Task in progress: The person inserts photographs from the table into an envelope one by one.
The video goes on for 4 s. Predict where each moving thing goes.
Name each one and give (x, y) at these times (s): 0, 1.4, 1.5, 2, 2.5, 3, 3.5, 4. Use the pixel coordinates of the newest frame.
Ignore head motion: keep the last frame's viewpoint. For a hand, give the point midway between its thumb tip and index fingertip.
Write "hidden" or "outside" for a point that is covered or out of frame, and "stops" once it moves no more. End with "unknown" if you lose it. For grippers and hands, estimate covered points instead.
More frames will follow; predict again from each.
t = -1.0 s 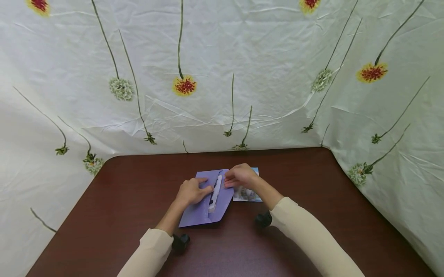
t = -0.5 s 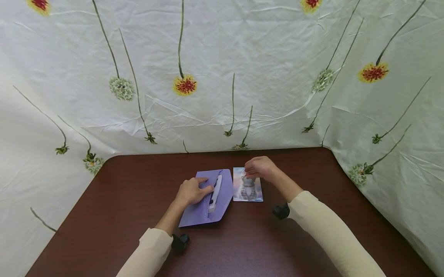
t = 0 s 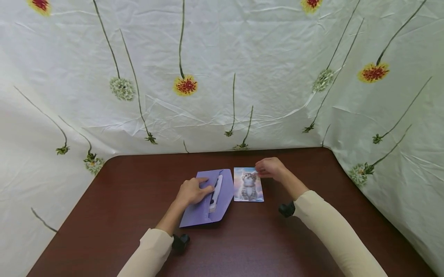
kitten photograph: (248, 185) (247, 186) (247, 187) (245, 189) (245, 188) (247, 186) (252, 180) (253, 177)
right hand: (247, 166) (249, 168) (249, 169) (248, 171) (247, 172) (250, 169) (256, 164) (257, 160)

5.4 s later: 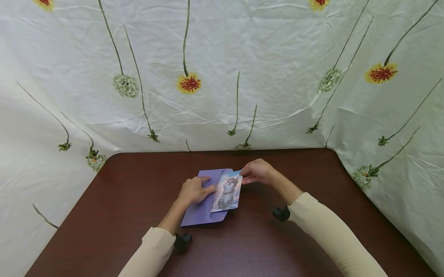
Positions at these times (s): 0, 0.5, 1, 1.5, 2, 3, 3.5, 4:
purple envelope: (208, 198) (208, 198) (209, 199) (209, 199) (209, 199) (209, 198) (214, 197) (221, 195)
kitten photograph: (227, 191) (222, 195) (220, 194) (218, 195) (218, 195) (218, 194) (223, 192) (230, 191)
left hand: (203, 182) (204, 182) (204, 183) (204, 183) (204, 182) (204, 182) (209, 181) (215, 180)
right hand: (231, 174) (223, 176) (218, 178) (214, 177) (213, 177) (223, 174) (245, 173) (255, 175)

